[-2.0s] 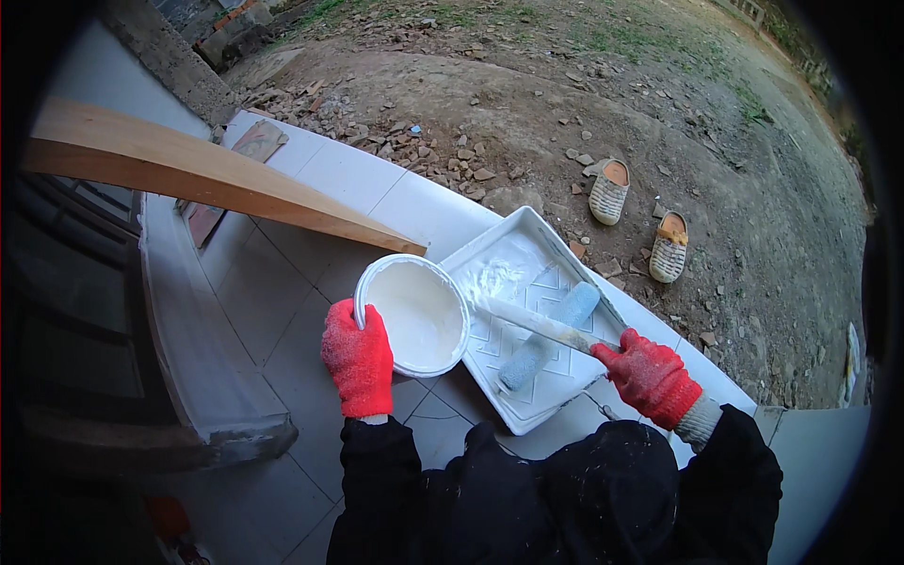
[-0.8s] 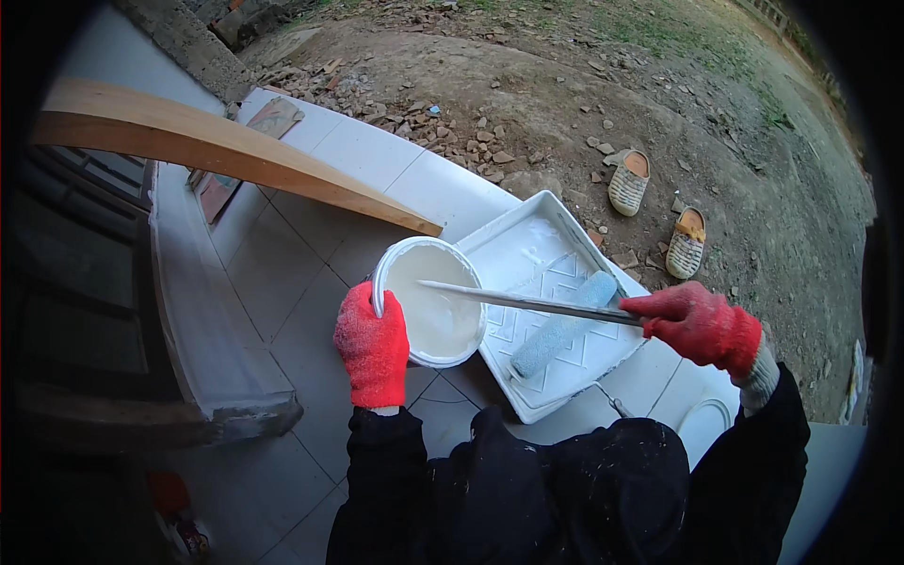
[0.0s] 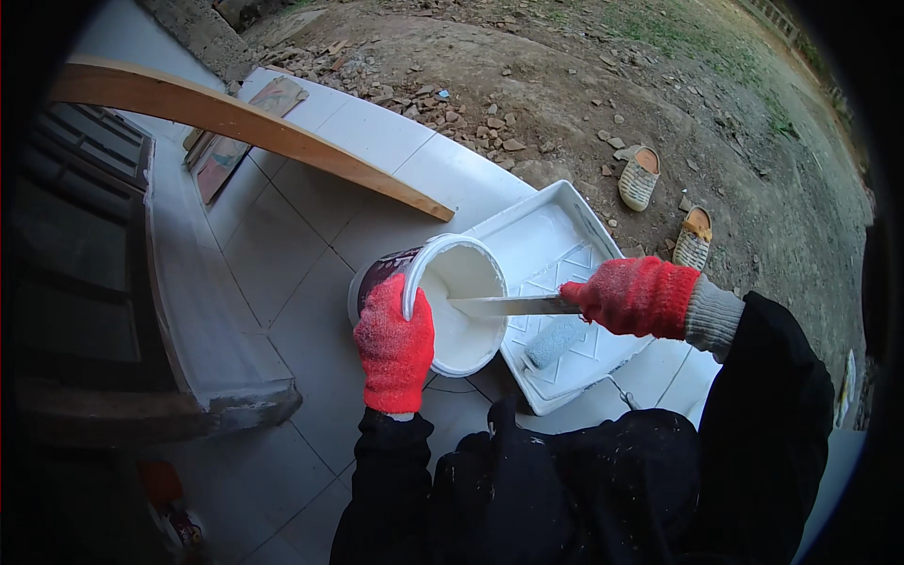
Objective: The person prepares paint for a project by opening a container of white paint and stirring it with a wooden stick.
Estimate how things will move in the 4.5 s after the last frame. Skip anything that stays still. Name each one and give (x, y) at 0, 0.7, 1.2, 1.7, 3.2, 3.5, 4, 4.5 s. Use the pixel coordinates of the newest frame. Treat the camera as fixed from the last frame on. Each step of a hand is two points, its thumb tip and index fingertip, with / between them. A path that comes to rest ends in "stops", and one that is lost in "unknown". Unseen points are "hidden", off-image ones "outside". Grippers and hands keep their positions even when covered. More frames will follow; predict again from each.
white paint bucket with maroon label: (435, 304) (436, 308) (439, 285) (440, 270) (377, 313) stops
long flat stirring blade: (516, 305) (522, 347) (557, 312) (642, 261) (596, 262) (600, 273) (617, 258) (646, 249)
left hand: (417, 294)/(405, 279) (427, 302)/(411, 283) (433, 266)/(422, 260) (439, 243)/(424, 243) (500, 350)/(493, 347) (527, 334)/(519, 326) (536, 325)/(517, 313) (601, 320)/(587, 296)
right hand: (591, 309)/(578, 306) (596, 355)/(580, 347) (663, 351)/(643, 338) (733, 334)/(718, 307) (661, 319)/(651, 301) (665, 324)/(657, 305) (672, 317)/(668, 302) (692, 302)/(689, 290)

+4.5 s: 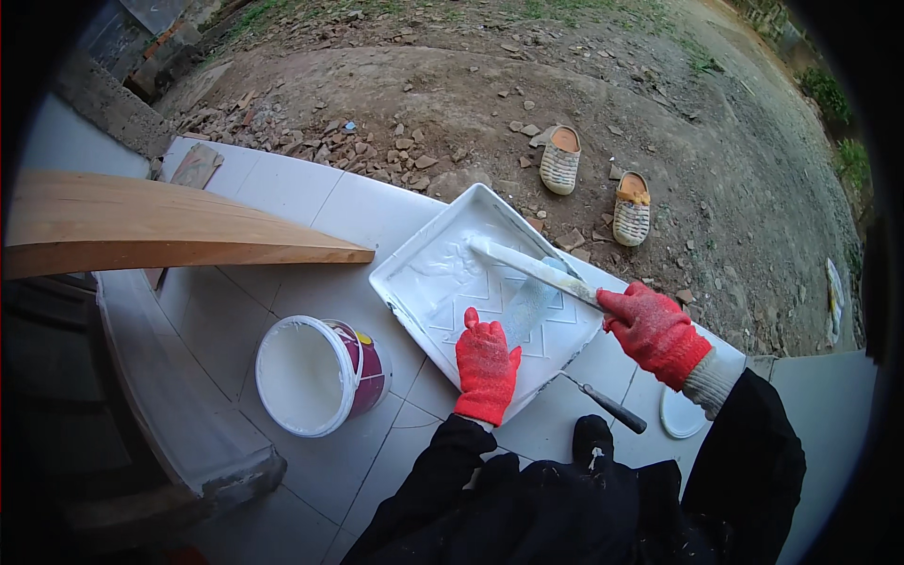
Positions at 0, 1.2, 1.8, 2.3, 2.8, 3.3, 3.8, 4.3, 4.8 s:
long flat stirring blade: (541, 273) (520, 294) (490, 319) (493, 293) (482, 297) (469, 279) (475, 260) (474, 275) (493, 259)
light blue paint roller: (527, 308) (527, 308) (537, 364) (537, 353) stops
left hand: (517, 351)/(495, 330) (562, 416)/(559, 393) (553, 437)/(554, 417) (435, 373)/(403, 356) (414, 360)/(400, 355) (418, 356)/(402, 350) (415, 351)/(401, 347) unknown
right hand: (609, 322)/(605, 306) (589, 331)/(584, 315) (569, 363)/(560, 342) (559, 352)/(550, 332) (555, 333)/(550, 319) (544, 266)/(548, 261) (545, 253)/(558, 250) (545, 267)/(559, 264) (565, 266)/(580, 264)

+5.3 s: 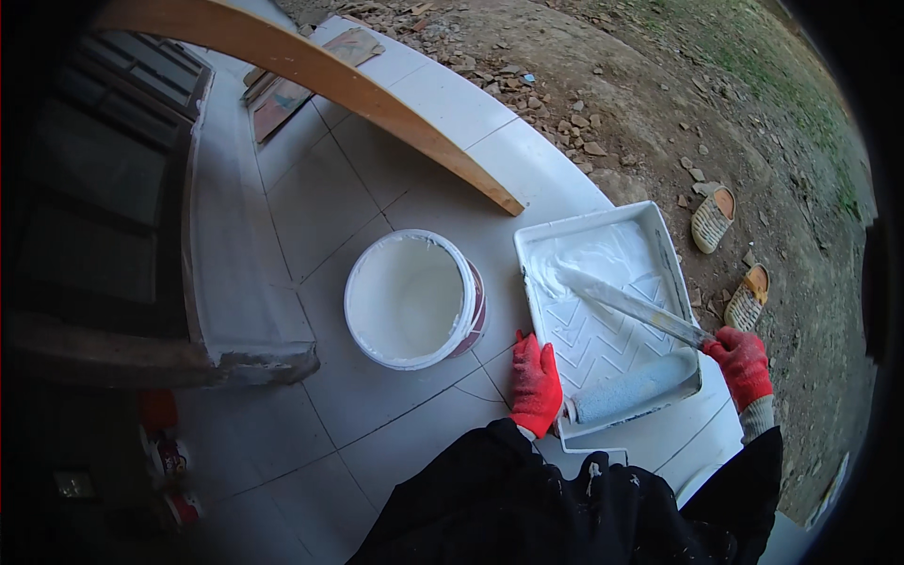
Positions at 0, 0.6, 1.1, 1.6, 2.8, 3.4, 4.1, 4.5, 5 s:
long flat stirring blade: (634, 307) (614, 304) (679, 292) (673, 297) (690, 288) (690, 294) (681, 308) (685, 294) (671, 296)
left hand: (549, 349)/(533, 335) (531, 345)/(517, 329) (565, 337)/(548, 324) (578, 333)/(560, 319) unknown
right hand: (709, 343)/(719, 350) (688, 340)/(698, 347) (736, 338)/(740, 347) (733, 338)/(739, 348) (741, 354)/(743, 348) (732, 370)/(732, 344) (724, 378)/(725, 352) (725, 364)/(726, 342) (720, 362)/(719, 338)

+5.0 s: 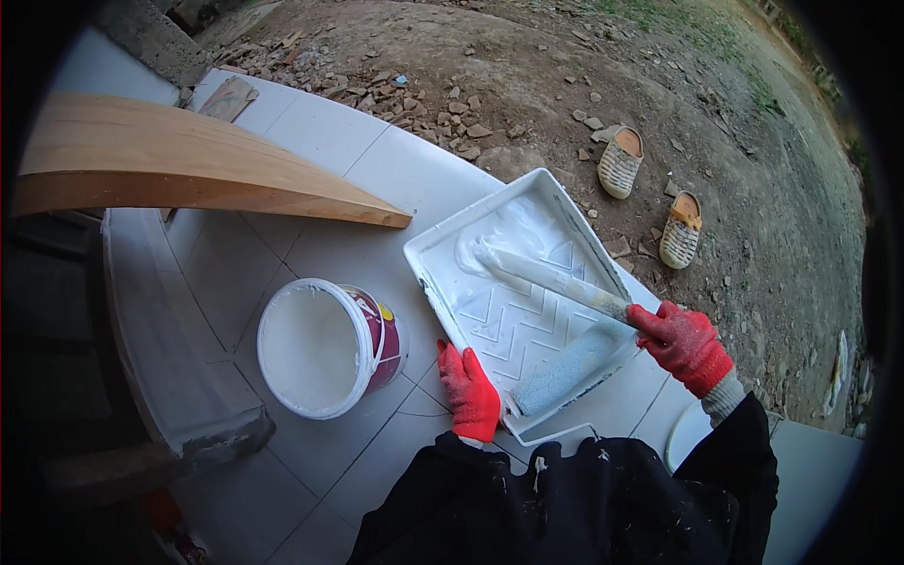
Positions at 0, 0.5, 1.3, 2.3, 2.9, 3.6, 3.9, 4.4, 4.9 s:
white paint bucket with maroon label: (328, 347) (328, 347) (328, 347) (354, 339) (382, 326) (352, 344) stops
long flat stirring blade: (561, 284) (556, 271) (554, 305) (598, 308) (606, 292) (621, 299) (620, 280) (637, 241) (584, 204)
left hand: (467, 352)/(451, 341) (467, 349)/(450, 336) (327, 444)/(331, 420) (290, 387)/(278, 365) (315, 354)/(302, 335) (291, 374)/(286, 359) (335, 429)/(311, 417) (572, 427)/(591, 404) (572, 412)/(586, 387)
right hand: (645, 339)/(635, 314) (634, 328)/(621, 303) (644, 359)/(635, 332) (675, 373)/(669, 345) (668, 371)/(670, 337) (679, 372)/(679, 342) (683, 354)/(684, 319) (721, 254)/(725, 241) (663, 183)/(675, 180)

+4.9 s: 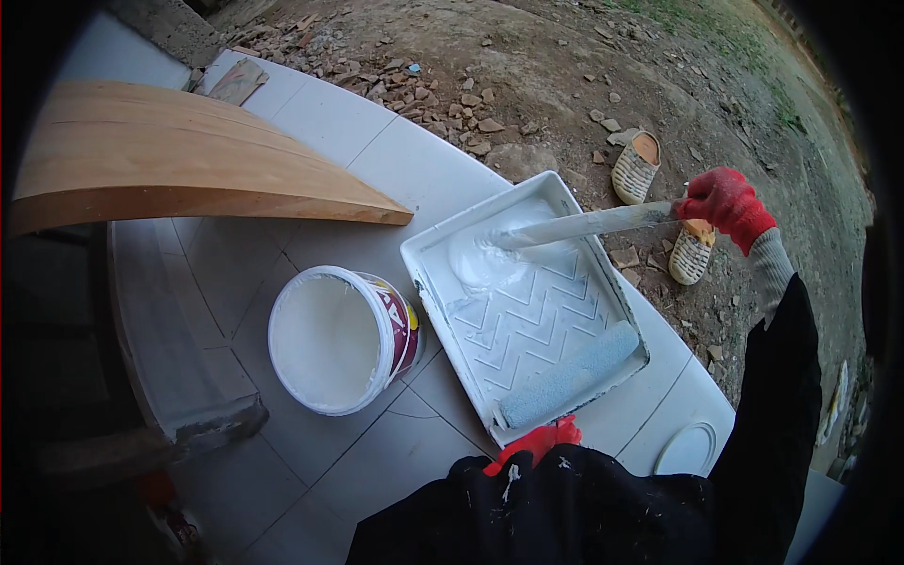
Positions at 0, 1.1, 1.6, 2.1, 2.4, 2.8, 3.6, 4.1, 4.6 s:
long flat stirring blade: (593, 223) (519, 273) (552, 301) (587, 314) (589, 341) (584, 349) (582, 304) (561, 357) (593, 357)
left hand: (554, 443)/(571, 420) (553, 439)/(569, 418) (558, 442)/(574, 423) (561, 449)/(576, 431) (562, 455)/(577, 437) (562, 460)/(576, 444) (561, 466)/(574, 452) (557, 471)/(570, 457) (560, 476)/(571, 464)
right hand: (684, 210)/(698, 208) (615, 301)/(608, 259) (643, 373)/(633, 339) (652, 394)/(648, 360) (662, 415)/(659, 379) (662, 415)/(659, 384) (658, 335)/(657, 339) (663, 417)/(650, 390) (668, 429)/(664, 401)

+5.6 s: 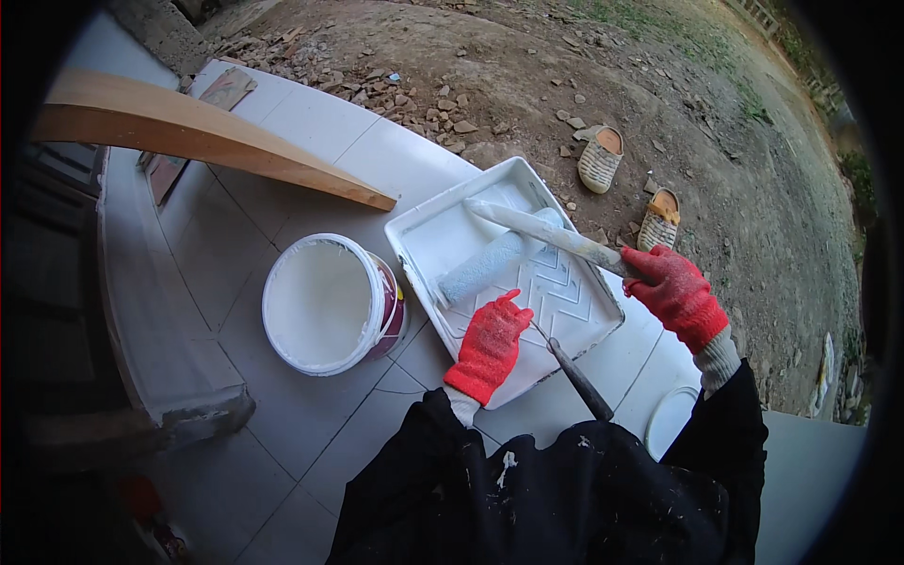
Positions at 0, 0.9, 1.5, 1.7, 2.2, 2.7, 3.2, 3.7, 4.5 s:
white paint bucket with maroon label: (332, 304) (332, 304) (327, 299) (352, 285) (368, 290) (372, 296) (373, 295) (366, 277) (364, 290)
long flat stirring blade: (551, 236) (501, 286) (509, 289) (543, 280) (429, 289) (405, 302) (438, 343) (520, 299) (580, 277)
light blue paint roller: (497, 258) (526, 325) stops
left hand: (514, 332)/(530, 315) (388, 398)/(367, 380) (241, 341)/(240, 331) (252, 310)/(243, 292) (285, 306)/(267, 281) (299, 315)/(278, 287) (307, 308)/(286, 281) (268, 297)/(249, 270) (258, 327)/(237, 294)
right hand: (632, 287)/(627, 253) (596, 342)/(584, 309) (627, 354)/(609, 339) (661, 362)/(640, 348) (584, 311)/(542, 286) (523, 323)/(469, 292) (545, 343)/(510, 331) (691, 380)/(658, 344) (697, 327)/(673, 298)

